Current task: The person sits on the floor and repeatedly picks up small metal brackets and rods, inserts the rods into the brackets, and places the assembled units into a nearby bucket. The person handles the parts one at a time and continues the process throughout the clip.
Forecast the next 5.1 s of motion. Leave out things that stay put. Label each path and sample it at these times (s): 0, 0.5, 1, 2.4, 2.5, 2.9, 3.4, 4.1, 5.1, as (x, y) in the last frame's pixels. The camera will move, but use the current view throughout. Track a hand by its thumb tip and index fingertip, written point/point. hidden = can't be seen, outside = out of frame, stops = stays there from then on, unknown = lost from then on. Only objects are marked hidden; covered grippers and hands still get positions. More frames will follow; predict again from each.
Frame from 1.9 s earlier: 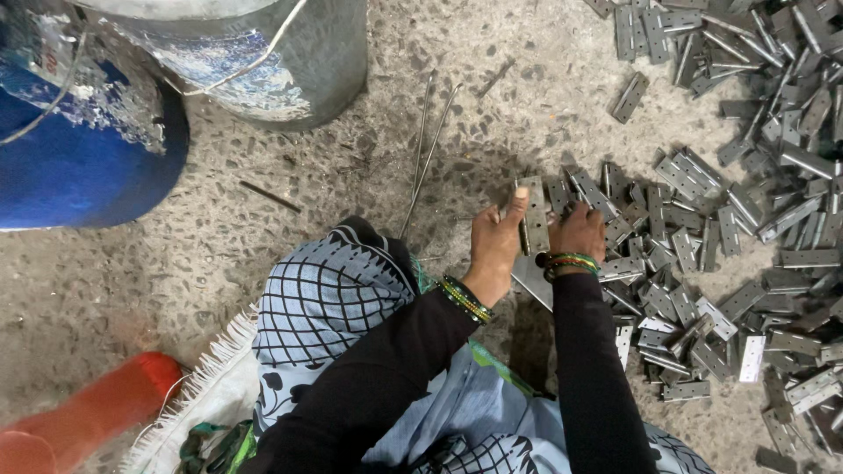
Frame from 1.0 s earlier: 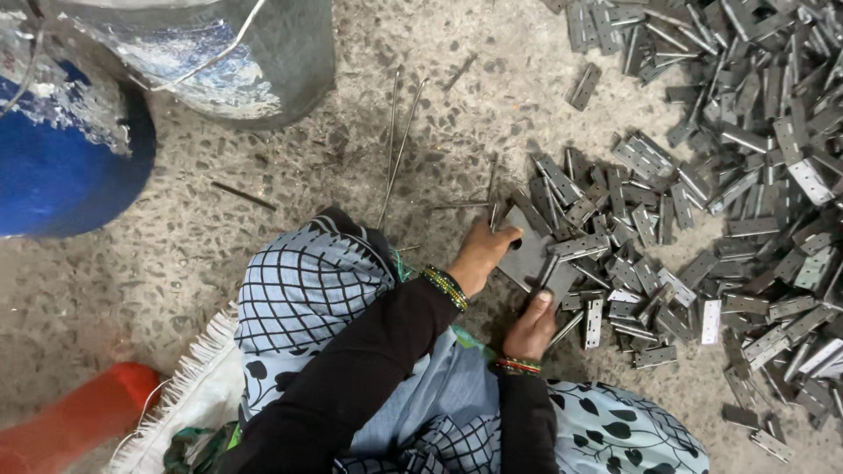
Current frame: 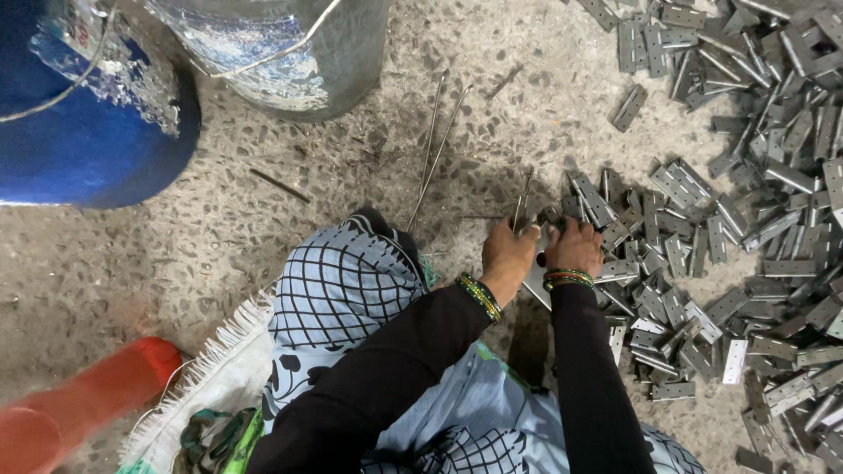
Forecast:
first stack of metal hinges: (523, 217) (525, 216) (549, 262) (541, 244) (536, 241) (548, 235) (525, 223) (545, 255) (541, 258)
metal hinge: (553, 221) (675, 254) (554, 276) hidden hidden hidden hidden hidden hidden
left hand: (537, 228)/(527, 225) (543, 231)/(533, 224) (563, 269)/(549, 260) (554, 236)/(520, 242) (562, 243)/(533, 251) (567, 237)/(569, 241) (549, 230)/(535, 229) (572, 275)/(535, 243) (562, 254)/(542, 252)
right hand: (553, 231)/(569, 221) (653, 263)/(679, 251) (541, 289)/(555, 278) (574, 278)/(574, 270) (571, 273)/(570, 266) (596, 281)/(600, 262) (579, 296)/(551, 307) (563, 299)/(553, 291) (567, 284)/(570, 278)

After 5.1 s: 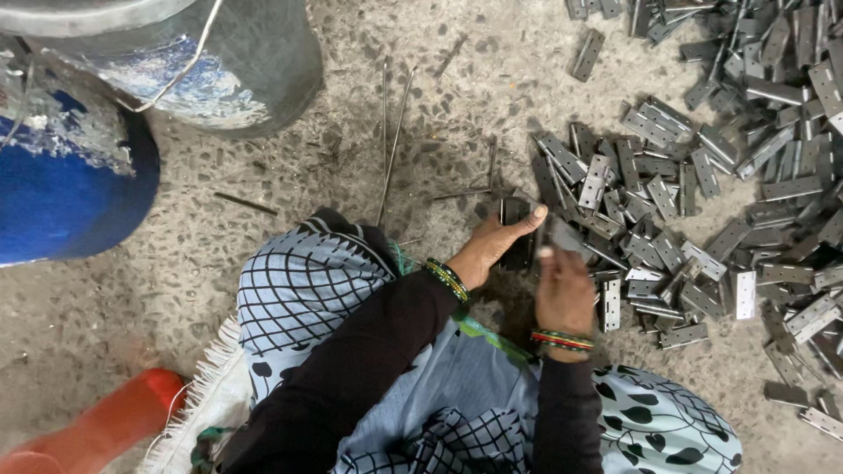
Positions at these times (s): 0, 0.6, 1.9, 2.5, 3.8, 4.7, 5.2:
first stack of metal hinges: (518, 229) (553, 242) (552, 256) (524, 221) hidden hidden hidden
thick steel rod: hidden (593, 300) (573, 268) (637, 271) (664, 319) (649, 323) (654, 311)
left hand: (536, 221)/(520, 222) (569, 260)/(574, 235) (560, 274)/(571, 250) (542, 225)/(534, 211) outside (163, 68)/outside (451, 125)/(451, 58)
right hand: (542, 250)/(548, 244) (567, 303)/(585, 309) (572, 303)/(569, 315) (620, 302)/(598, 312) (605, 299)/(600, 310) (568, 288)/(607, 291) (573, 285)/(608, 292)

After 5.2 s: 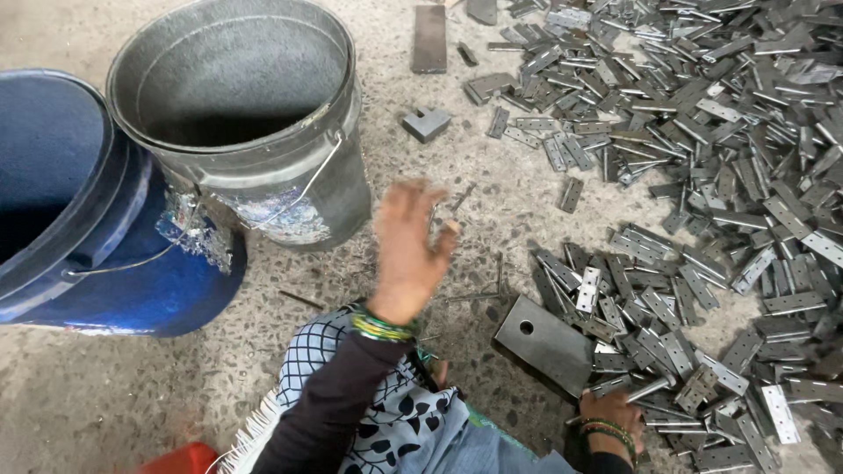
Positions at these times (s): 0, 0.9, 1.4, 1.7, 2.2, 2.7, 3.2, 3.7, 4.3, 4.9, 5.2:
second stack of metal hinges: hidden (604, 303) (554, 366) (530, 341) (519, 331) (482, 295) (487, 293) (510, 327) (495, 317) (488, 305) (495, 310)
thick steel rod: (640, 392) (582, 376) stops
metal hinge: hidden hidden hidden hidden hidden (536, 298) (553, 352) (524, 339) hidden hidden hidden
metal hinge: hidden hidden hidden hidden hidden hidden hidden hidden hidden (554, 317) (614, 318)
left hand: (446, 234)/(443, 198) (523, 332)/(523, 329) (525, 332)/(521, 330) (539, 351)/(524, 351) (527, 317)/(530, 319) (501, 294)/(504, 298) (507, 303)/(506, 312) (525, 332)/(518, 322) (518, 317)/(511, 327) (502, 307)/(508, 315) (509, 317)/(510, 324)
right hand: (586, 390)/(623, 400) (603, 334)/(616, 326) (558, 372)/(552, 384) (536, 369)/(531, 370) (543, 343)/(526, 352) (537, 307)/(553, 298) (552, 352)/(538, 362) (527, 352)/(525, 362) (508, 336)/(515, 338) (554, 324)/(571, 323) (603, 336)/(593, 336)

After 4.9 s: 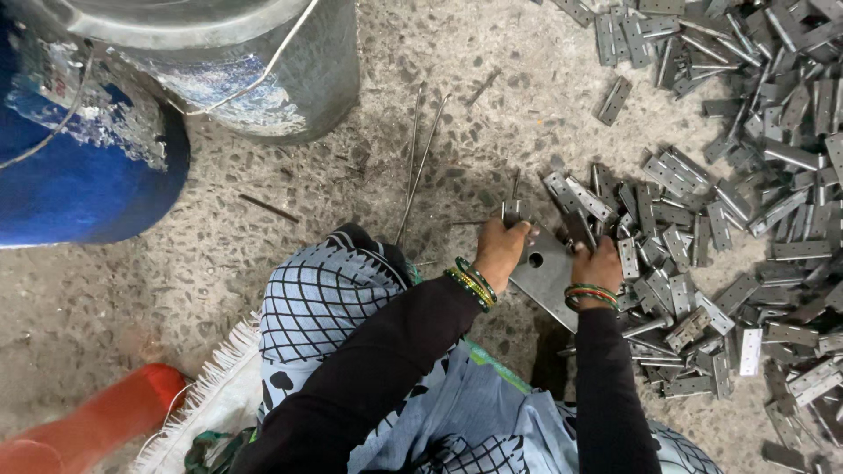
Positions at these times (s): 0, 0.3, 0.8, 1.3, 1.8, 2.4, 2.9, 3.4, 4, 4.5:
second stack of metal hinges: (514, 217) (522, 223) (527, 231) (544, 240) (546, 258) (535, 259) (538, 279) (520, 243) (520, 234) (528, 237)
metal hinge: (581, 232) (677, 256) (570, 286) (566, 263) (559, 276) hidden hidden hidden hidden hidden
metal hinge: hidden hidden hidden hidden hidden hidden hidden (584, 247) (648, 258) (610, 273)
left hand: (532, 221)/(537, 231) (539, 234)/(537, 242) (548, 245)/(539, 245) (574, 268)/(556, 256) (565, 271)/(554, 261) (546, 267)/(526, 270) (549, 282)/(526, 281) (538, 233)/(516, 238) (544, 232)/(539, 242) (547, 243)/(542, 248)
right hand: (580, 240)/(599, 239) (659, 277)/(639, 270) (571, 286)/(564, 285) (565, 284)/(558, 279) (564, 289)/(565, 287) (545, 283)/(552, 291) (551, 292)/(547, 301) (610, 256)/(605, 252) (635, 276)/(644, 268) (597, 287)/(591, 280)

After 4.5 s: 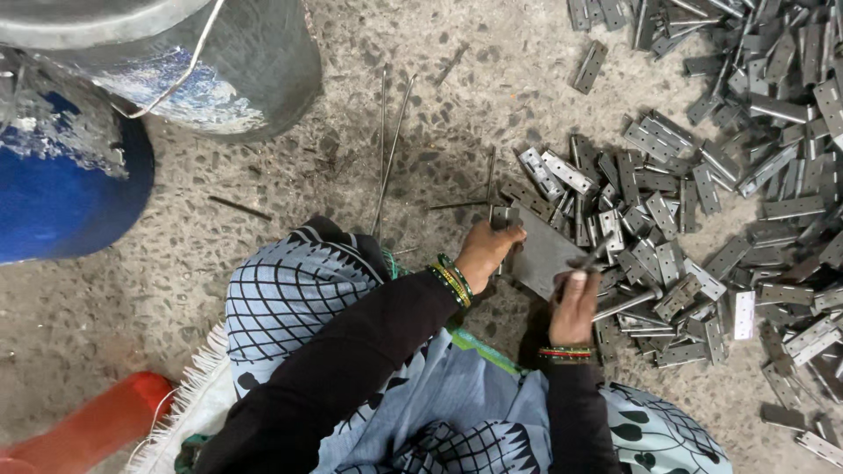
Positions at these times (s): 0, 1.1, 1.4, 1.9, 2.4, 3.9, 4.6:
second stack of metal hinges: (503, 226) (513, 252) (508, 241) (510, 244) (471, 219) (503, 236) (496, 243)
metal hinge: hidden hidden (662, 262) (665, 245) (504, 266) hidden hidden
metal hinge: hidden hidden hidden hidden hidden (681, 289) (583, 268)
left hand: (523, 231)/(519, 237) (521, 229)/(525, 242) (533, 237)/(529, 239) (535, 235)/(529, 245) (497, 221)/(493, 232) (524, 232)/(524, 234) (520, 241)/(507, 250)
right hand: (577, 273)/(572, 266) (606, 253)/(616, 241) (659, 275)/(681, 277) (660, 261)/(683, 257) (513, 274)/(510, 259) (679, 286)/(683, 294) (589, 276)/(570, 267)

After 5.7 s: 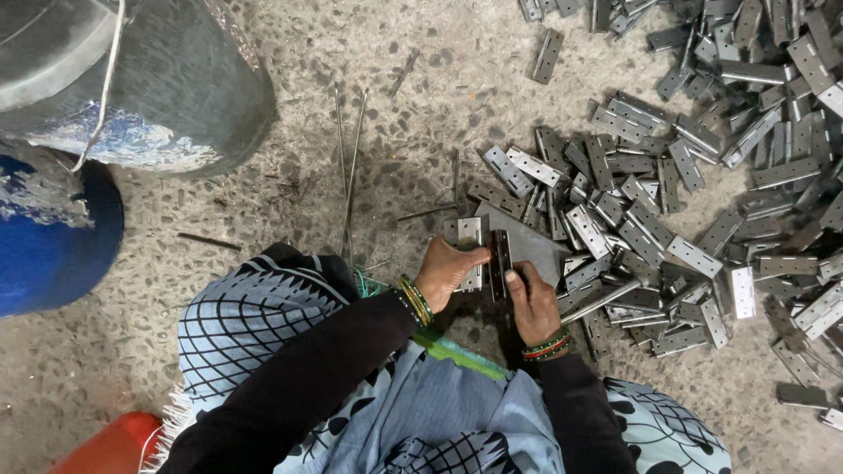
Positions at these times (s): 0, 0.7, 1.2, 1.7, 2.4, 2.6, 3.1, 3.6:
second stack of metal hinges: (472, 254) (471, 263) (469, 248) (508, 242) (519, 265) (528, 272) stops
thick steel rod: (597, 302) (597, 302) (597, 302) (582, 306) (781, 377) (529, 287) (546, 291) hidden
left hand: (488, 255)/(483, 256) (492, 266)/(488, 250) (488, 249)/(486, 247) (524, 271)/(523, 236) (527, 291)/(536, 262) (529, 293)/(536, 264) (530, 297)/(541, 263) (525, 292)/(538, 265)
right hand: (509, 274)/(510, 270) (524, 268)/(513, 274) (478, 289)/(491, 264) (566, 308)/(599, 318) (716, 390)/(678, 355) (530, 324)/(521, 350) (538, 326)/(531, 332) (550, 333)/(529, 335)

